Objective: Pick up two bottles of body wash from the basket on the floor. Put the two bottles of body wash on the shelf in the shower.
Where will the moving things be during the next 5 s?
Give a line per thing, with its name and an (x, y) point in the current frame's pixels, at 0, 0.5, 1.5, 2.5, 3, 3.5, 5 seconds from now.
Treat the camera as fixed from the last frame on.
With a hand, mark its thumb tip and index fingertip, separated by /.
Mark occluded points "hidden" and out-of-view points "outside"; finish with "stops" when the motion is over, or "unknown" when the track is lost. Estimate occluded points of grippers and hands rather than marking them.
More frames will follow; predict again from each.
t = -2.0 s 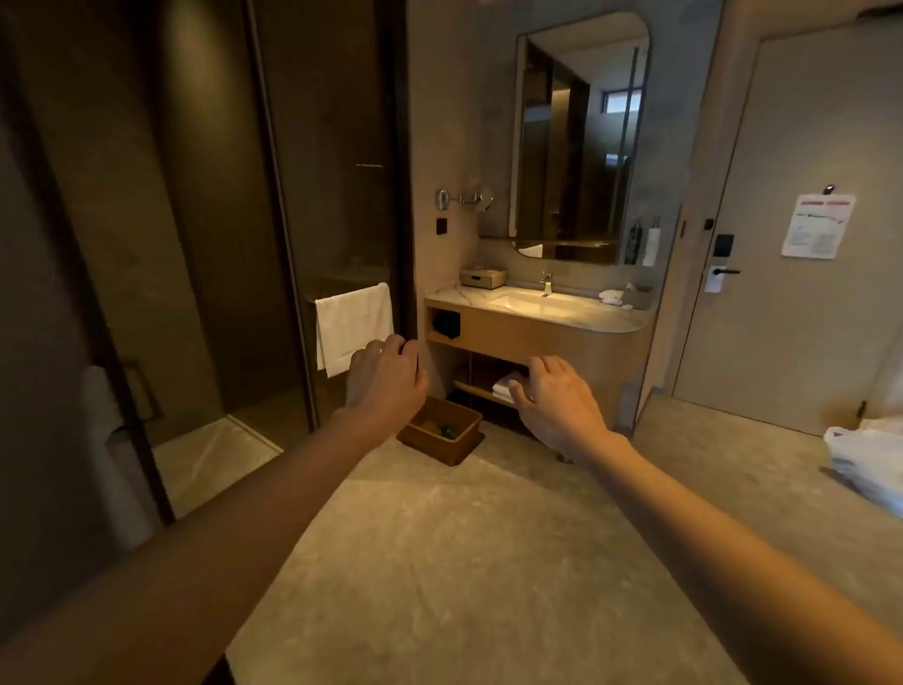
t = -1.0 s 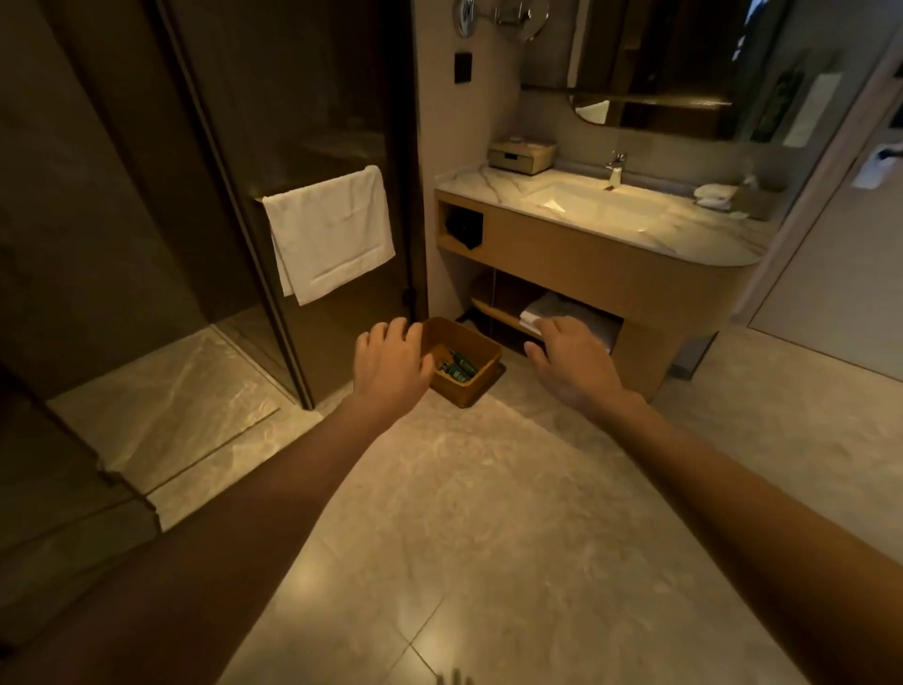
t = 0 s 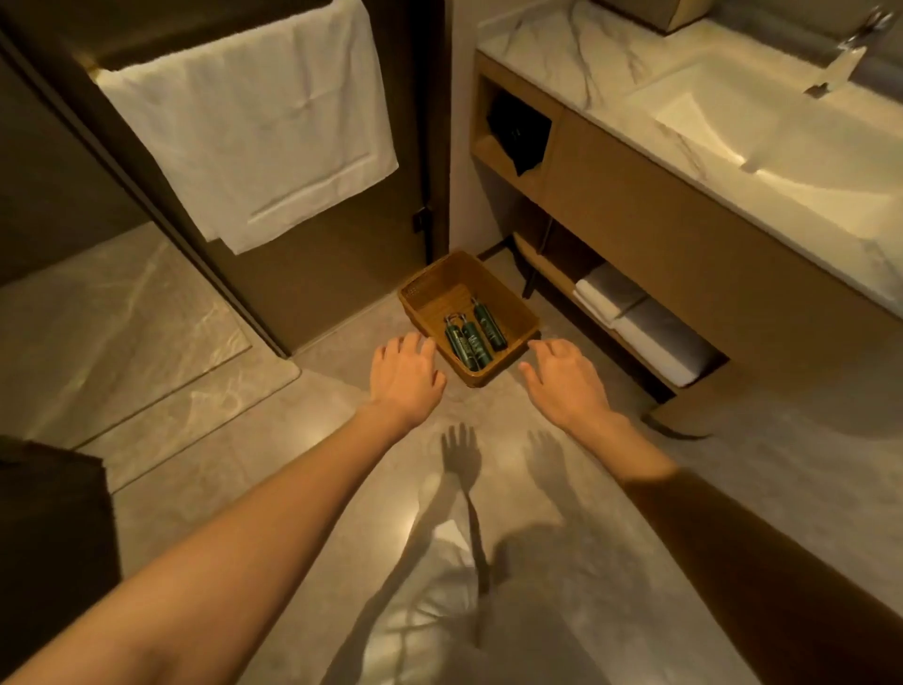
dark green body wash pump bottle: (459, 345) (459, 345) (459, 345) (451, 319) (433, 275) (365, 273) outside
dark green body wash pump bottle: (474, 343) (474, 343) (474, 343) (472, 331) (470, 258) (413, 208) outside
left hand: (441, 366)/(430, 342) (455, 293)/(442, 279) (470, 327)/(456, 316) (460, 320)/(444, 313) (446, 274)/(414, 264) (384, 267)/(320, 271) outside
right hand: (523, 360)/(531, 342) (507, 277)/(508, 271) (478, 318)/(473, 307) (461, 332)/(469, 326) (462, 267)/(457, 253) (419, 234)/(390, 210) outside

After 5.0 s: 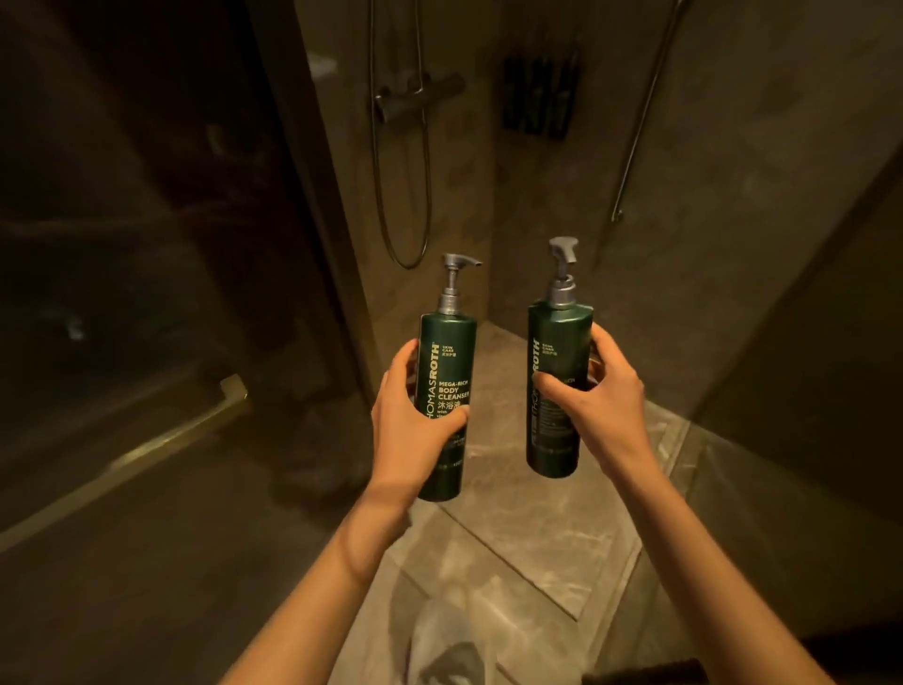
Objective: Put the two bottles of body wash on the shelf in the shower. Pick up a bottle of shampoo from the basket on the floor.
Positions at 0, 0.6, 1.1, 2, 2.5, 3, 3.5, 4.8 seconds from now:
dark green body wash pump bottle: (444, 391) (471, 163) (396, 5) outside outside outside outside hidden
dark green body wash pump bottle: (557, 377) (539, 156) (447, 16) outside outside outside outside hidden
left hand: (472, 409)/(425, 338) (485, 178)/(451, 129) (409, 27)/outside outside (256, 26)/outside (241, 26)/outside (330, 102)/(303, 87) (590, 478)/(594, 517)
right hand: (534, 379)/(563, 320) (525, 163)/(545, 126) (435, 24)/outside outside (276, 34)/outside (254, 31)/outside (339, 64)/(319, 42) (535, 427)/(510, 449)

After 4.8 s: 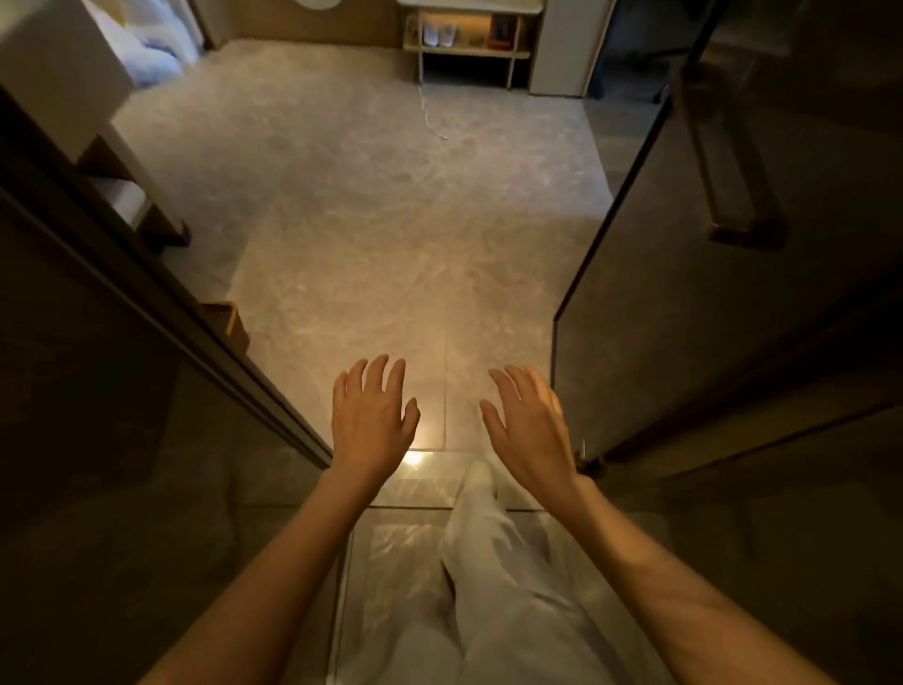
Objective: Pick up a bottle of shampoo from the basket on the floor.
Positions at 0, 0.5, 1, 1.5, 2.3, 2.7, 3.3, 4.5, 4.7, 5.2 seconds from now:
dark green shampoo pump bottle: hidden (176, 367) (176, 367) (176, 367) (176, 367) (176, 367) (176, 367) (173, 371) (174, 357) (91, 247)
left hand: (411, 399)/(395, 363) (410, 226)/(395, 211) (385, 183)/(371, 173) (319, 151)/(301, 148) (225, 162)/(208, 171) (189, 190)/(172, 207) (139, 235)/(136, 254) (196, 350)/(191, 364) (190, 340)/(186, 355) (134, 239)/(134, 255)
right hand: (486, 399)/(493, 369) (463, 208)/(466, 196) (427, 151)/(428, 146) (351, 113)/(349, 111) (215, 132)/(200, 138) (165, 174)/(152, 186) (99, 225)/(91, 242) (186, 362)/(162, 367) (182, 348)/(166, 354) (106, 226)/(71, 247)

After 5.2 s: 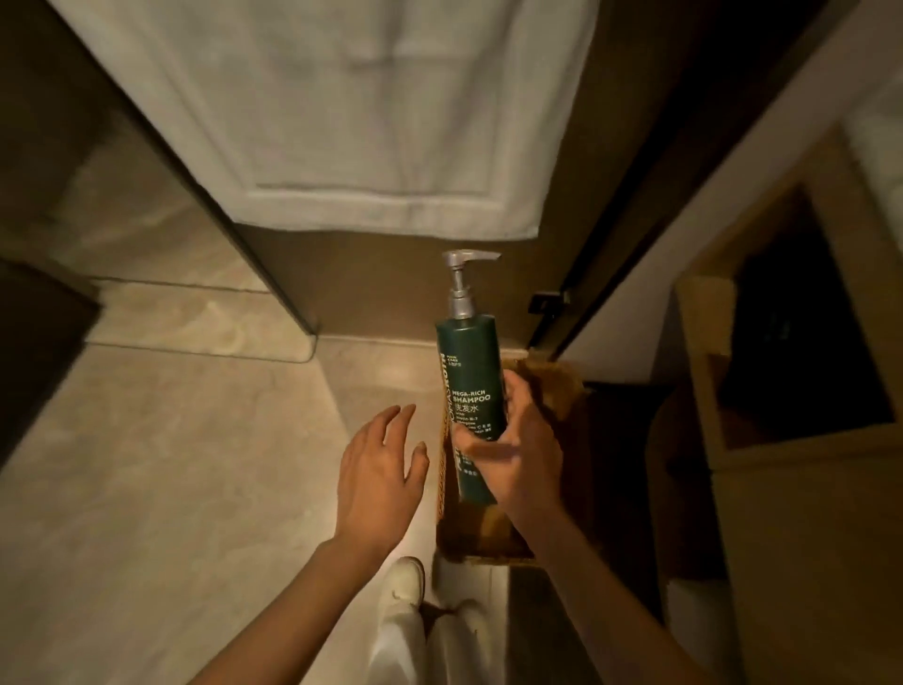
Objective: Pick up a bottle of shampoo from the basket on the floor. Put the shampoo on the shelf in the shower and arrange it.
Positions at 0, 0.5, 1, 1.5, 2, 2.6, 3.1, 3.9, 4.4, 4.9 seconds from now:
dark green shampoo pump bottle: (473, 395) outside hidden hidden outside outside outside hidden hidden hidden
left hand: (422, 443)/(410, 403) outside unknown
right hand: (443, 428)/(487, 371) outside unknown

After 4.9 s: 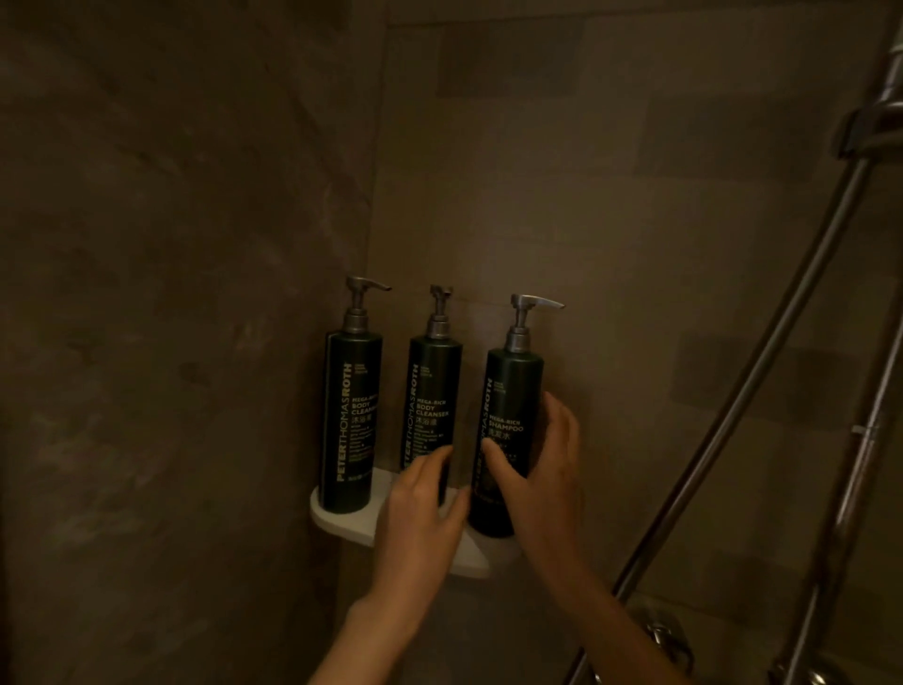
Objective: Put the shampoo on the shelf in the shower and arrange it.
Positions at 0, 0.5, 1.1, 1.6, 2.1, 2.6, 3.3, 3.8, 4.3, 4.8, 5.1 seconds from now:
dark green body wash pump bottle: (350, 410) (350, 410) (359, 399) stops
left hand: (469, 482)/(455, 434) (383, 465)/(342, 401) (379, 443)/(333, 383) (384, 439)/(347, 378) (381, 440)/(346, 384) (421, 442)/(383, 385) (450, 432)/(412, 381) (455, 441)/(418, 388) stops
right hand: (487, 442)/(538, 390) (386, 447)/(450, 382) (399, 438)/(456, 401) (392, 442)/(448, 411) (396, 448)/(450, 415) (442, 455)/(488, 408) (469, 448)/(528, 415) (474, 452)/(528, 414) (470, 451)/(527, 419) stops

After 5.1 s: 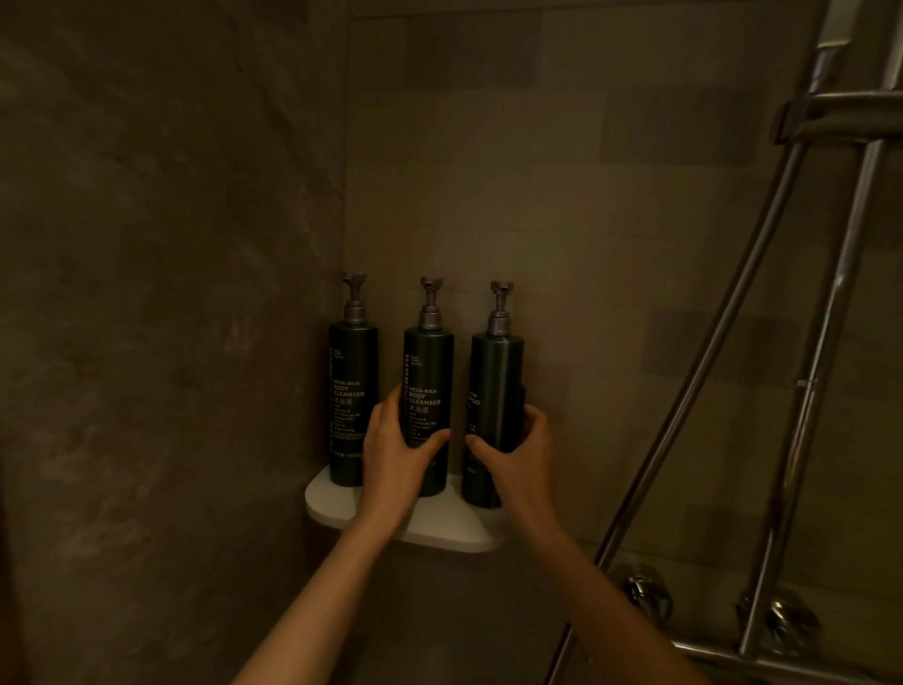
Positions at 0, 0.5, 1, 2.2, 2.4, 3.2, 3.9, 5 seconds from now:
left hand: (447, 428)/(405, 378) (453, 431)/(414, 380) (455, 430)/(413, 382) (379, 421)/(336, 375) (379, 421)/(337, 378) (374, 427)/(338, 382) (365, 419)/(338, 376) (441, 443)/(401, 391)
right hand: (466, 437)/(513, 401) (475, 438)/(524, 404) (480, 438)/(532, 403) (405, 435)/(456, 387) (403, 437)/(454, 388) (403, 435)/(454, 394) (425, 424)/(454, 386) (477, 439)/(533, 404)

